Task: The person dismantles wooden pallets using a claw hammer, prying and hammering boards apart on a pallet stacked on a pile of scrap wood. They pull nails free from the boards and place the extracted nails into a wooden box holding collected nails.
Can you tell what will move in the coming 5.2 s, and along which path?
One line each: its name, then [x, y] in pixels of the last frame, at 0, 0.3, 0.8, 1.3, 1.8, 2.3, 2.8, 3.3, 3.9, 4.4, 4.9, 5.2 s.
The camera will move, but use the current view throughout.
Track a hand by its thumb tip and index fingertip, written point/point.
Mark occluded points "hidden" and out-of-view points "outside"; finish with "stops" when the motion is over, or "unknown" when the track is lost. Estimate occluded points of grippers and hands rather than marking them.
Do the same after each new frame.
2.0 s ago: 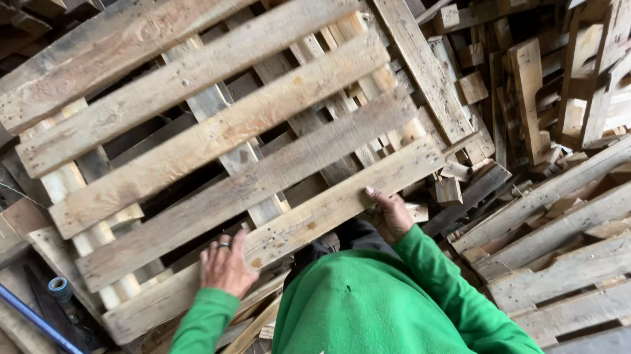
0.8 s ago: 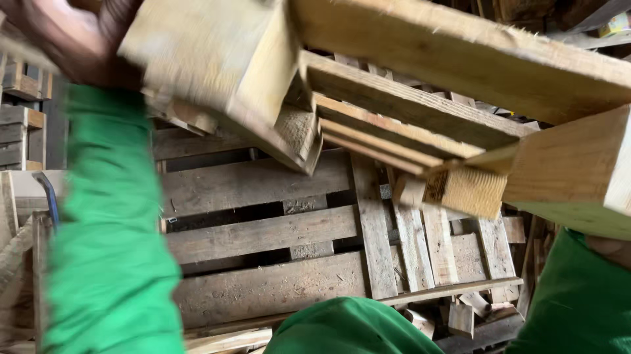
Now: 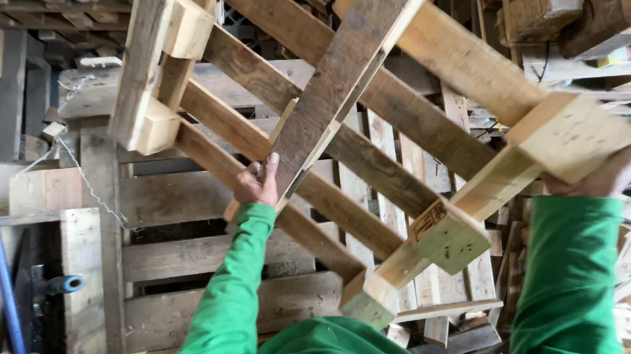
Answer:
wooden pallet with blocks: [320, 138] [320, 146] [313, 163] [318, 193] [311, 210] [308, 193] stops
claw hammer: [53, 287] [53, 287] [53, 287] [53, 287] [53, 287] [53, 287] [63, 267] [58, 271] [198, 230] [379, 270] [344, 200] [426, 174]
left hand: [278, 154]/[267, 177] [294, 159]/[278, 179] [299, 159]/[282, 168] [306, 206]/[293, 220] [295, 233]/[291, 252] [257, 254]/[248, 245] [60, 252]/[90, 249] [75, 271]/[86, 273] [230, 290]/[218, 290] [298, 165]/[284, 149] [299, 160]/[280, 144] [299, 163]/[279, 147]
right hand: outside/[583, 105] [553, 155]/[511, 154] [374, 302]/[386, 284] [413, 317]/[425, 310] [446, 323]/[454, 323] [409, 265]/[416, 257] [267, 270]/[264, 263] [266, 288]/[264, 276] [270, 293]/[268, 274] [363, 280]/[359, 289] [341, 213]/[335, 230] [391, 211]/[373, 220]

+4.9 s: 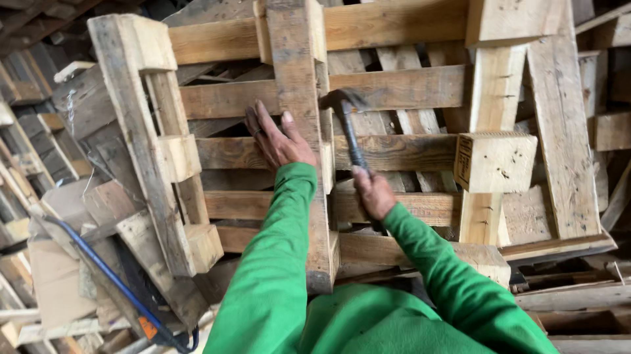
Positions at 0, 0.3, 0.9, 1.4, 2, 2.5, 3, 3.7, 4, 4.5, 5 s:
claw hammer: [355, 152] [467, 98] [414, 113] [411, 109] [351, 150] [348, 131] [383, 151] [401, 244] [384, 241] [386, 278] [621, 333]
left hand: [287, 112]/[256, 99] [289, 116]/[257, 103] [287, 118]/[257, 104] [286, 116]/[256, 103] [286, 110]/[255, 98] [286, 112]/[258, 98] [282, 108]/[260, 95] [267, 107]/[255, 96] [273, 106]/[262, 96] [268, 107]/[246, 93] [480, 115]/[470, 101]
right hand: [360, 165]/[359, 185] [418, 163]/[398, 175] [382, 148]/[376, 165] [374, 147]/[374, 164] [358, 167]/[365, 181] [357, 152]/[361, 173] [387, 175]/[386, 197] [379, 271]/[374, 283] [380, 273]/[375, 282] [381, 310]/[381, 316] outside/[537, 346]

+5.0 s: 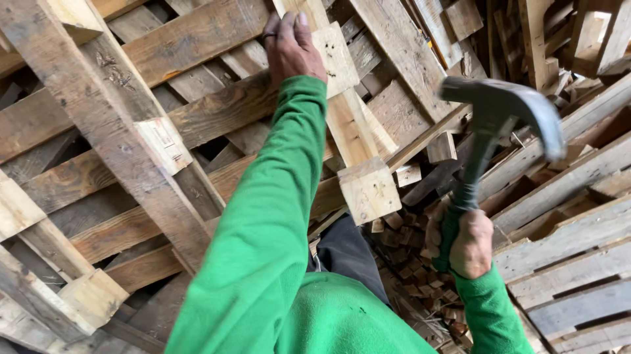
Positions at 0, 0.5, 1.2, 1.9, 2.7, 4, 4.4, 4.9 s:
claw hammer: [476, 162] [513, 129] [396, 155] [554, 169] [408, 174] outside outside outside
left hand: [296, 17]/[284, 8] [298, 19]/[275, 6] [301, 16]/outside [295, 16]/[265, 0] [292, 16]/[267, 1] [275, 37]/[247, 25] [275, 36]/[244, 25] [274, 27]/[238, 17]
right hand: [475, 218]/[440, 219] [472, 182]/[442, 183] [419, 177]/[430, 173] [489, 197]/[470, 191] [432, 191]/[441, 177] [423, 35]/[415, 46] outside/[450, 10] outside

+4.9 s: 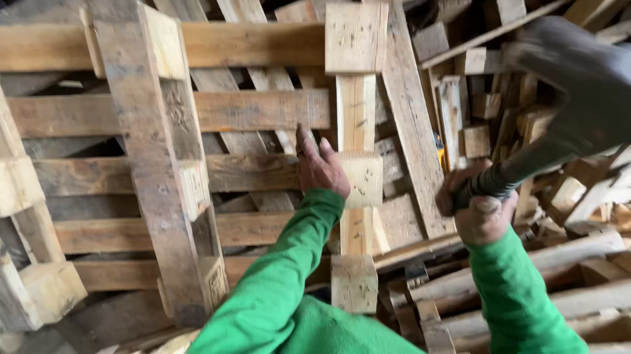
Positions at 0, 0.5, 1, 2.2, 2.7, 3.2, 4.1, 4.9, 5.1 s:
wooden pallet with blocks: [182, 177] [182, 177] [182, 177] [182, 177] [195, 159] [192, 180] [59, 153] [82, 121] [90, 178]
claw hammer: [532, 152] [417, 124] [343, 224] outside [1, 351] stops
left hand: [324, 139]/[297, 119] [330, 117]/[302, 96] [205, 251]/[196, 240] [21, 314]/[7, 317] [182, 218]/[184, 206] [184, 216]/[190, 213] [134, 259]/[107, 232] [151, 298]/[113, 272] outside/[25, 352]
right hand: [464, 198]/[455, 192] [418, 146]/[424, 157] [338, 257]/[345, 269] [253, 262]/[256, 255] [365, 247]/[381, 236] [358, 269]/[357, 263] [274, 263]/[274, 250] [292, 181]/[278, 152] [271, 265]/[280, 226]

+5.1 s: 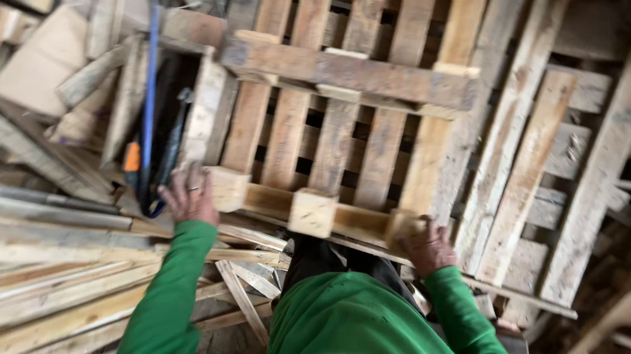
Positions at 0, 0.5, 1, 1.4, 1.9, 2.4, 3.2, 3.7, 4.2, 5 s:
wooden pallet with blocks: [340, 88] [337, 90] [345, 82] [343, 86] [316, 173] stops
pale wooden plank: hidden hidden hidden hidden [219, 203] [219, 203] [219, 203] [212, 202] [207, 198] [275, 219]
left hand: [217, 182]/[193, 162] [331, 82]/[318, 59] [340, 69]/[332, 65] [342, 63]/[329, 50] [336, 176]/[315, 166] [335, 170]/[322, 171] [269, 265]/[266, 258] [284, 299]/[271, 293] [282, 288]/[274, 288] [258, 214]/[263, 208]
right hand: [397, 241]/[424, 217] [403, 245]/[421, 236] [426, 243]/[429, 241] [436, 234]/[429, 234] [433, 201]/[422, 202] [430, 191]/[432, 192] [290, 271]/[291, 266] [248, 213]/[249, 194] [250, 217]/[250, 200] [351, 266]/[352, 237]

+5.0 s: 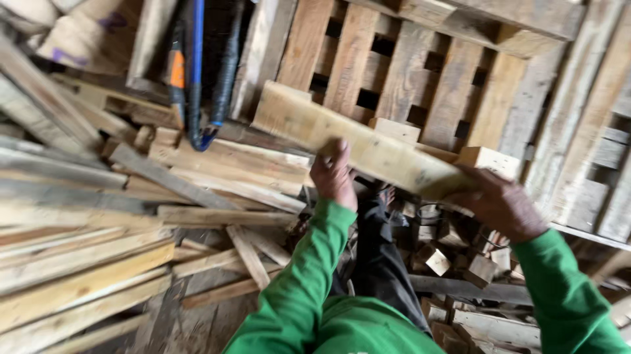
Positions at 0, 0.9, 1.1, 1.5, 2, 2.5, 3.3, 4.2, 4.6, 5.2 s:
pale wooden plank: [370, 148] [370, 157] [370, 156] [367, 154] [378, 135] stops
orange-handled hand saw: [176, 64] [176, 64] [176, 64] [176, 64] [176, 64] [176, 64] [136, 34] [146, 49] [150, 54] [150, 54]
blue crowbar: [196, 54] [196, 54] [196, 54] [196, 54] [196, 54] [196, 54] [196, 54] outside outside [49, 41]
left hand: [338, 147]/[333, 145] [260, 108]/[242, 102] [256, 113]/[240, 107] [252, 114]/[235, 108] [250, 115]/[234, 112] [305, 187]/[304, 177] [143, 50]/[129, 41] outside outside [213, 60]/[188, 27]
right hand: [445, 201]/[448, 169] [497, 221]/[494, 216] [497, 212]/[492, 211] [499, 203]/[495, 195] [497, 206]/[506, 196] [323, 209]/[317, 203] [259, 106]/[252, 93] [255, 106]/[248, 93] [255, 106]/[248, 92] [259, 110]/[252, 97]

